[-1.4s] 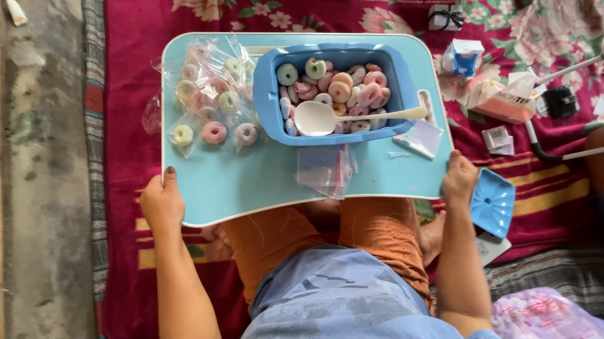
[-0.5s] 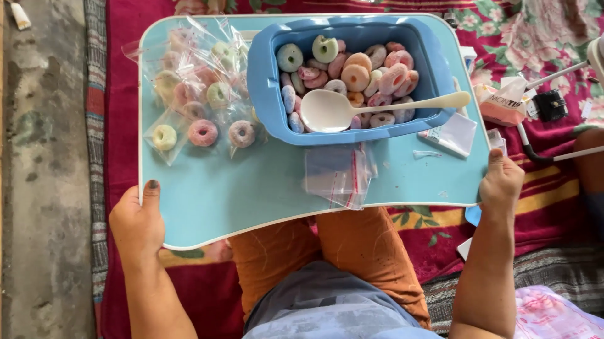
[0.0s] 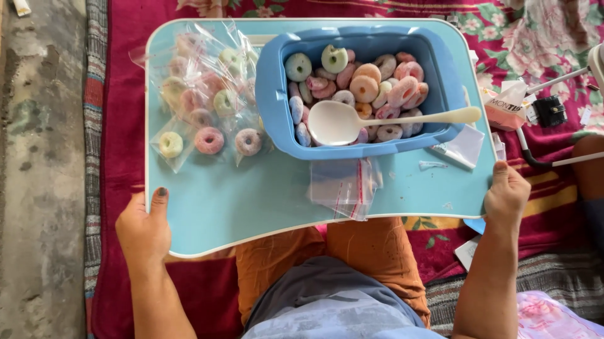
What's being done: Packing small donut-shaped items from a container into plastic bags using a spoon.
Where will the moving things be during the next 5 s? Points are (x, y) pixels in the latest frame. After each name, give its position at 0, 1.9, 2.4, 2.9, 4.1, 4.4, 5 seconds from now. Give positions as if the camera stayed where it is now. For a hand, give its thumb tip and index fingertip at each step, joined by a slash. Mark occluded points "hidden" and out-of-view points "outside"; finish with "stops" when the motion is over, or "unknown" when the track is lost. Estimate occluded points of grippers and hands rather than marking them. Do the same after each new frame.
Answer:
light blue lap table: (321, 130) (311, 117) stops
small clear zip bag: hidden hidden hidden hidden hidden (347, 182) (332, 179)
left hand: (161, 187)/(163, 195) (254, 293)/(221, 275) unknown

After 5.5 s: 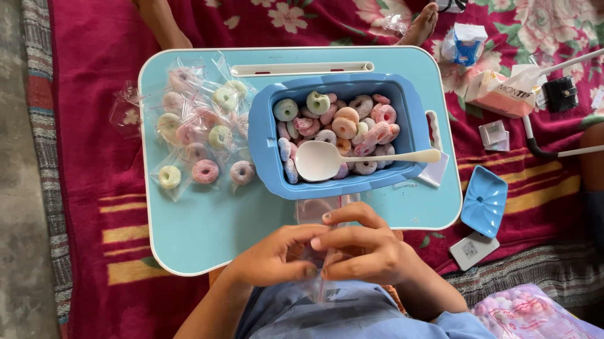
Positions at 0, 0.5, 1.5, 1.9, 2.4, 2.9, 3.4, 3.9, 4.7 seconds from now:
white plastic spoon: (359, 159) (359, 159) (359, 159) (359, 159) (350, 152) (363, 154) (374, 151) (356, 155) (398, 184)
small clear zip bag: (319, 268) (314, 210) (314, 197) (311, 203) (278, 197) (283, 197) (282, 195) (282, 197) (288, 200)
pale lavender donut candy: (326, 139) (326, 139) (326, 139) (326, 139) (326, 139) (326, 139) (326, 139) (294, 146) (319, 171)
left hand: (321, 269)/(338, 253) (313, 209)/(310, 203) (305, 196)/(305, 191) (310, 203)/(312, 200) (290, 198)/(287, 193) (297, 198)/(292, 192) (296, 197)/(292, 191) (293, 197)/(291, 188) (299, 204)/(293, 182)
right hand: (323, 260)/(324, 270) (320, 223)/(323, 199) (317, 207)/(313, 199) (326, 193)/(322, 197) (407, 155)/(421, 148) (412, 172)/(399, 167) (412, 177)/(400, 175) (410, 158)/(395, 157) (477, 200)/(460, 194)

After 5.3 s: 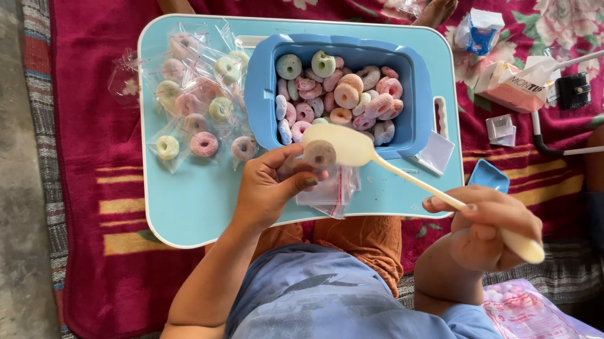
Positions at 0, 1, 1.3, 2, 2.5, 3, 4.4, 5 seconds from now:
white plastic spoon: (404, 176) (364, 190) (385, 188) (397, 132) (399, 126) (426, 110) (371, 111) (371, 111)
small clear zip bag: (304, 165) (300, 137) (304, 134) (202, 114) (215, 109) stops
pale lavender donut candy: (319, 155) hidden hidden (203, 117) (220, 112) (217, 106) stops
small clear zip bag: hidden hidden hidden hidden hidden hidden (325, 179) (326, 192)
left hand: (312, 179)/(308, 145) (303, 156)/(302, 124) (314, 148)/(311, 116) (180, 104)/(192, 87) (213, 98)/(206, 81) (311, 206)/(317, 199) (306, 182)/(317, 168) (328, 213)/(339, 178)
right hand: (490, 222)/(467, 210) (426, 241)/(425, 242) (461, 240)/(451, 230) (470, 178)/(461, 168) (461, 165)/(453, 157) (476, 167)/(471, 156) (486, 221)/(522, 173) (339, 192)/(334, 172)

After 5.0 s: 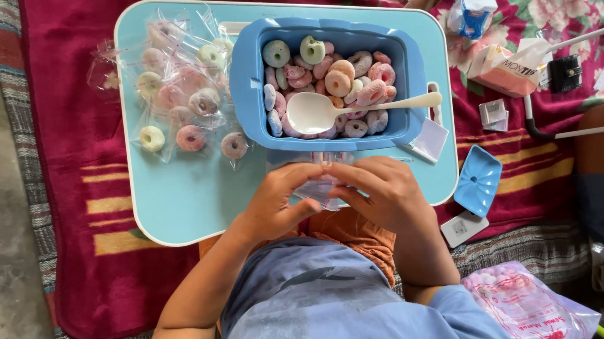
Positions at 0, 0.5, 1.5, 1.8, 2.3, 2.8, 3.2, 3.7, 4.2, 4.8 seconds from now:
small clear zip bag: (319, 186) (310, 176) (301, 172) (279, 159) (261, 177) (273, 167) (278, 167) (295, 172) (298, 174) (300, 175)
peach-orange donut candy clump: (340, 79) (340, 79) (333, 80) (349, 84) (340, 84) (332, 84) (326, 84) stops
whitish donut candy: hidden hidden hidden hidden hidden (292, 98) (304, 151) (315, 166) (314, 170) (322, 111)
left hand: (322, 208)/(332, 171) (319, 169)/(319, 168) (314, 168)/(311, 165) (295, 147)/(291, 143) (279, 179)/(276, 176) (291, 166)/(281, 162) (291, 163)/(284, 154) (308, 168)/(303, 153) (310, 177)/(304, 159) (308, 172)/(306, 176)
right hand: (332, 186)/(326, 166) (344, 166)/(332, 178) (329, 91)/(326, 66) (350, 97)/(366, 55) (276, 109)/(270, 100) (280, 100)/(280, 78) (318, 154)/(314, 137) (327, 172)/(324, 164) (326, 175)/(323, 168) (322, 151)/(329, 128)

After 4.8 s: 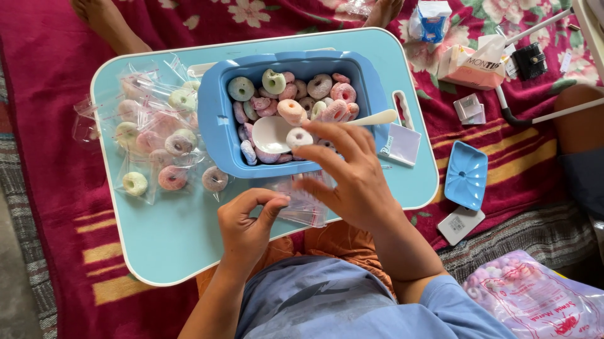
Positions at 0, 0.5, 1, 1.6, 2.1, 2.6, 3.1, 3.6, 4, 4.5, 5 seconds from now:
small clear zip bag: (278, 201) (286, 251) (289, 219) (286, 210) (273, 193) (282, 195) (278, 192) (269, 187) (271, 185) (275, 182) (270, 187)
peach-orange donut candy clump: (293, 112) (293, 112) (293, 112) (291, 100) (300, 140) (283, 167) (276, 167) (281, 101) (281, 118) stops
whitish donut candy: (299, 139) (299, 139) (299, 139) (299, 139) (299, 139) (299, 139) (299, 139) (299, 139) (289, 153) (276, 172) (277, 182)
left hand: (285, 196)/(285, 200) (298, 243)/(315, 217) (305, 225)/(290, 222) (289, 212)/(285, 219) (282, 193)/(290, 194) (298, 195)/(295, 186) (303, 200)/(293, 177) (285, 200)/(280, 180) (285, 197)/(281, 177) (291, 198)/(283, 172) (285, 197)/(280, 171)
right hand: (293, 176)/(296, 154) (284, 231)/(281, 247) (296, 133)/(287, 126) (288, 102)/(292, 105) (316, 122)/(303, 100) (311, 154)/(297, 142) (310, 148)/(295, 138) (286, 110)/(285, 114) (298, 133)/(288, 123) (285, 174)/(272, 162) (286, 181)/(271, 175)

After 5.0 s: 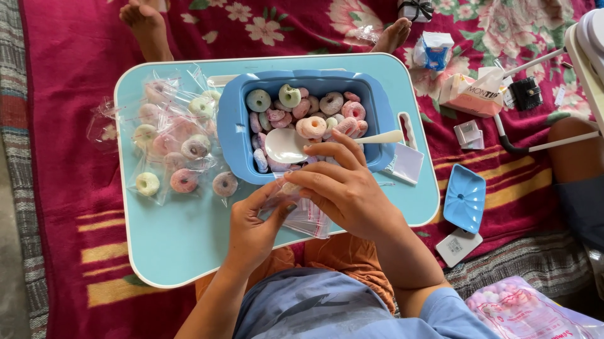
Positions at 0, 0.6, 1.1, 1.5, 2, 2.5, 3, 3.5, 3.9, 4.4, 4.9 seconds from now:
small clear zip bag: (280, 193) (276, 188) (280, 189) (279, 193) (271, 192) (276, 189) (286, 190) (283, 190) (284, 196) (280, 209) (181, 214)
whitish donut candy: (290, 187) (306, 171) (296, 174) (293, 185) (285, 186) (289, 180) (299, 170) (302, 168) (295, 178) (277, 217) (183, 219)
left hand: (295, 204)/(291, 178) (290, 193)/(280, 170) (291, 196)/(284, 173) (298, 206)/(290, 179) (289, 200)/(281, 181) (294, 205)/(285, 177) (300, 206)/(290, 171) (291, 196)/(292, 175) (297, 199)/(286, 171) (303, 229)/(286, 178) (187, 215)/(158, 199)
right hand: (299, 187)/(286, 180) (316, 172)/(306, 153) (305, 178)/(296, 165) (302, 182)/(292, 174) (293, 184)/(293, 177) (297, 178)/(295, 165) (306, 166)/(305, 155) (311, 166)/(310, 153) (301, 178)/(301, 166) (277, 213)/(282, 208) (315, 182)/(313, 173)

